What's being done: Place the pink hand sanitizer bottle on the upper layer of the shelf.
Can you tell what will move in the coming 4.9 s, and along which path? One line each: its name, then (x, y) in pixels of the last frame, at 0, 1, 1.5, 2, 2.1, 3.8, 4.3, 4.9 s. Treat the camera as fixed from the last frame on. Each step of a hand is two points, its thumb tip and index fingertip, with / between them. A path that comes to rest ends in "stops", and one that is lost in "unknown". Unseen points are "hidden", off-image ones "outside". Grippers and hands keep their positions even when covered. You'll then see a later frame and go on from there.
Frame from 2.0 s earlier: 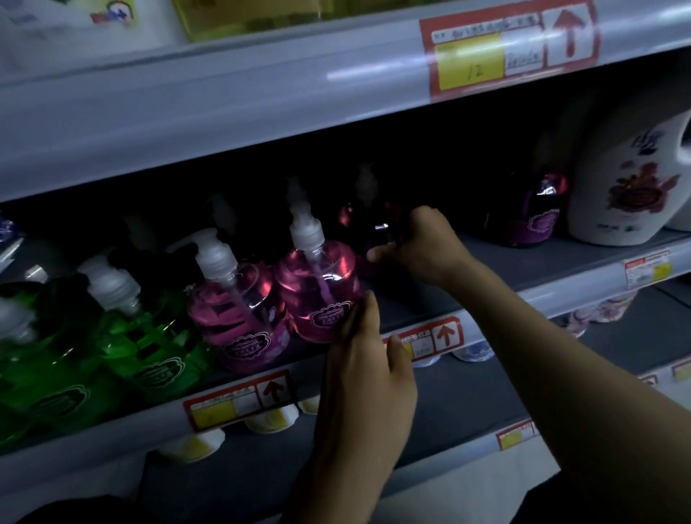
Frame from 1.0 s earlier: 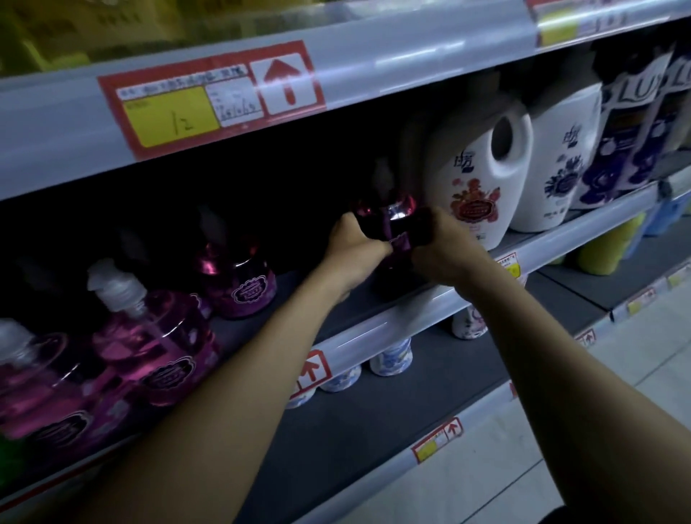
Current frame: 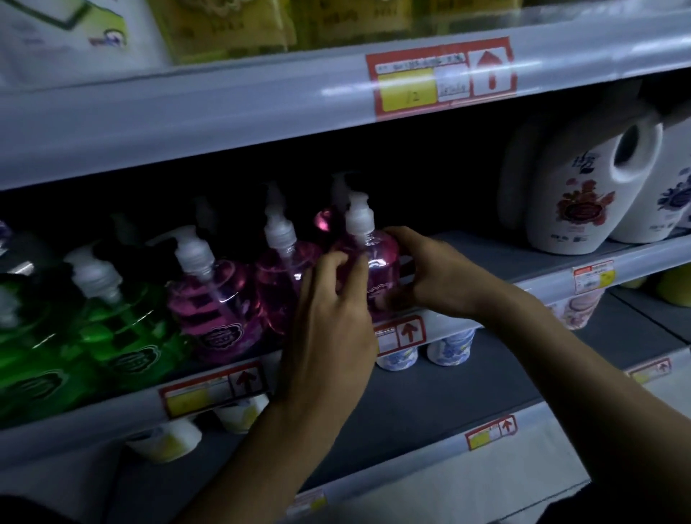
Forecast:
pink pump bottle: (214, 306) (214, 306) (214, 306) (214, 306) (214, 306) (202, 309) (205, 309) (175, 324)
left hand: (351, 311)/(354, 256) (320, 298)/(311, 241) (393, 281)/(387, 214) (390, 288)/(398, 222) (350, 294)/(367, 236) (208, 315)/(203, 265) (232, 325)/(219, 258) (131, 308)/(141, 267)
right hand: (378, 303)/(372, 234) (363, 304)/(337, 237) (359, 232)/(362, 238) (367, 229)/(360, 232) (363, 225)/(359, 230) (326, 203)/(315, 199) unknown

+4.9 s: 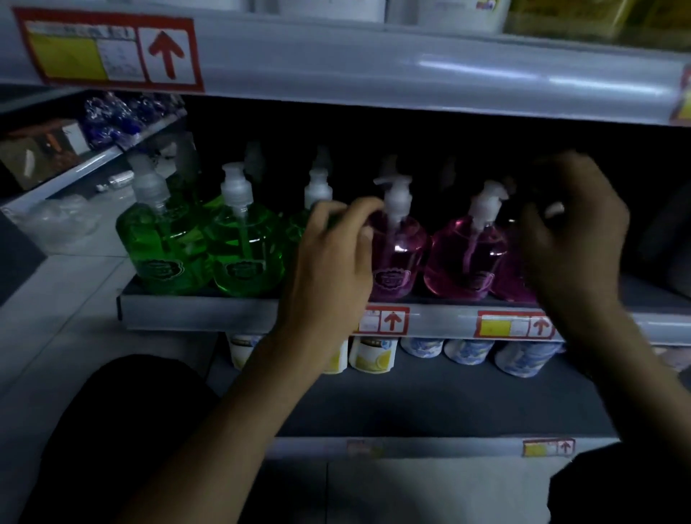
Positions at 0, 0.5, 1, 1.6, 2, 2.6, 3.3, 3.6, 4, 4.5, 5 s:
pink pump bottle: (520, 268) (520, 268) (532, 257) (520, 258) stops
left hand: (367, 227)/(379, 196) (413, 260)/(423, 212) (422, 263)/(430, 209) (257, 227)/(272, 208) (251, 261)/(257, 196) (264, 251)/(267, 202) (190, 232)/(170, 199) (124, 182)/(141, 184) (160, 171)/(187, 186) (126, 171)/(154, 175) (193, 267)/(183, 203)
right hand: (532, 205)/(521, 185) (467, 283)/(461, 219) (516, 292)/(555, 219) (489, 267)/(494, 220) (311, 265)/(283, 196) (315, 264)/(284, 206) (252, 257)/(216, 195) (247, 241)/(219, 189) (188, 161)/(207, 166) (209, 148)/(239, 158) (225, 263)/(215, 195)

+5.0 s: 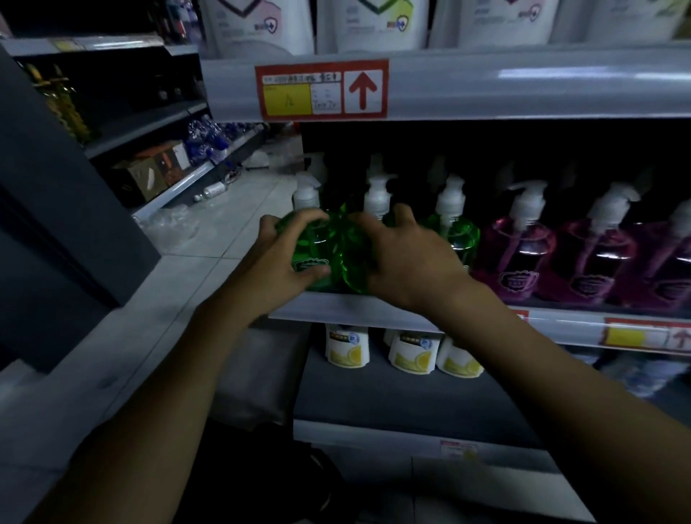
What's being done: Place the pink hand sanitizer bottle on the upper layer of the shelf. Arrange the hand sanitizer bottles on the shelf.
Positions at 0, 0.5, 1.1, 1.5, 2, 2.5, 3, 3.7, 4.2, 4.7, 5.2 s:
green pump bottle: (373, 251) (376, 249) (375, 236) stops
left hand: (333, 267)/(329, 211) (382, 251)/(357, 204) (566, 188)/(544, 200) outside outside outside outside outside outside outside outside
right hand: (361, 264)/(353, 204) (443, 264)/(430, 202) outside outside outside outside outside unknown

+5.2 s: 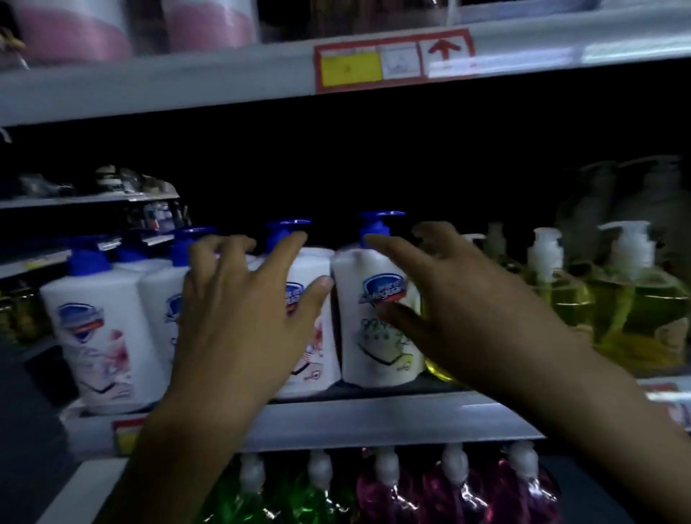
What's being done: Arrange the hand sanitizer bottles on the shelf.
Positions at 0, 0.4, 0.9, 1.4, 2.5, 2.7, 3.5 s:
left hand: (322, 275)/(294, 230) (335, 276)/(323, 230) (343, 285)/(321, 235) (320, 275)/(313, 233) (136, 290)/(147, 240) (127, 303)/(129, 255) (127, 373)/(47, 284)
right hand: (376, 305)/(368, 220) (325, 286)/(326, 234) (337, 303)/(333, 238) (352, 293)/(344, 242) (177, 321)/(167, 236) (185, 316)/(161, 243) (341, 339)/(354, 252)

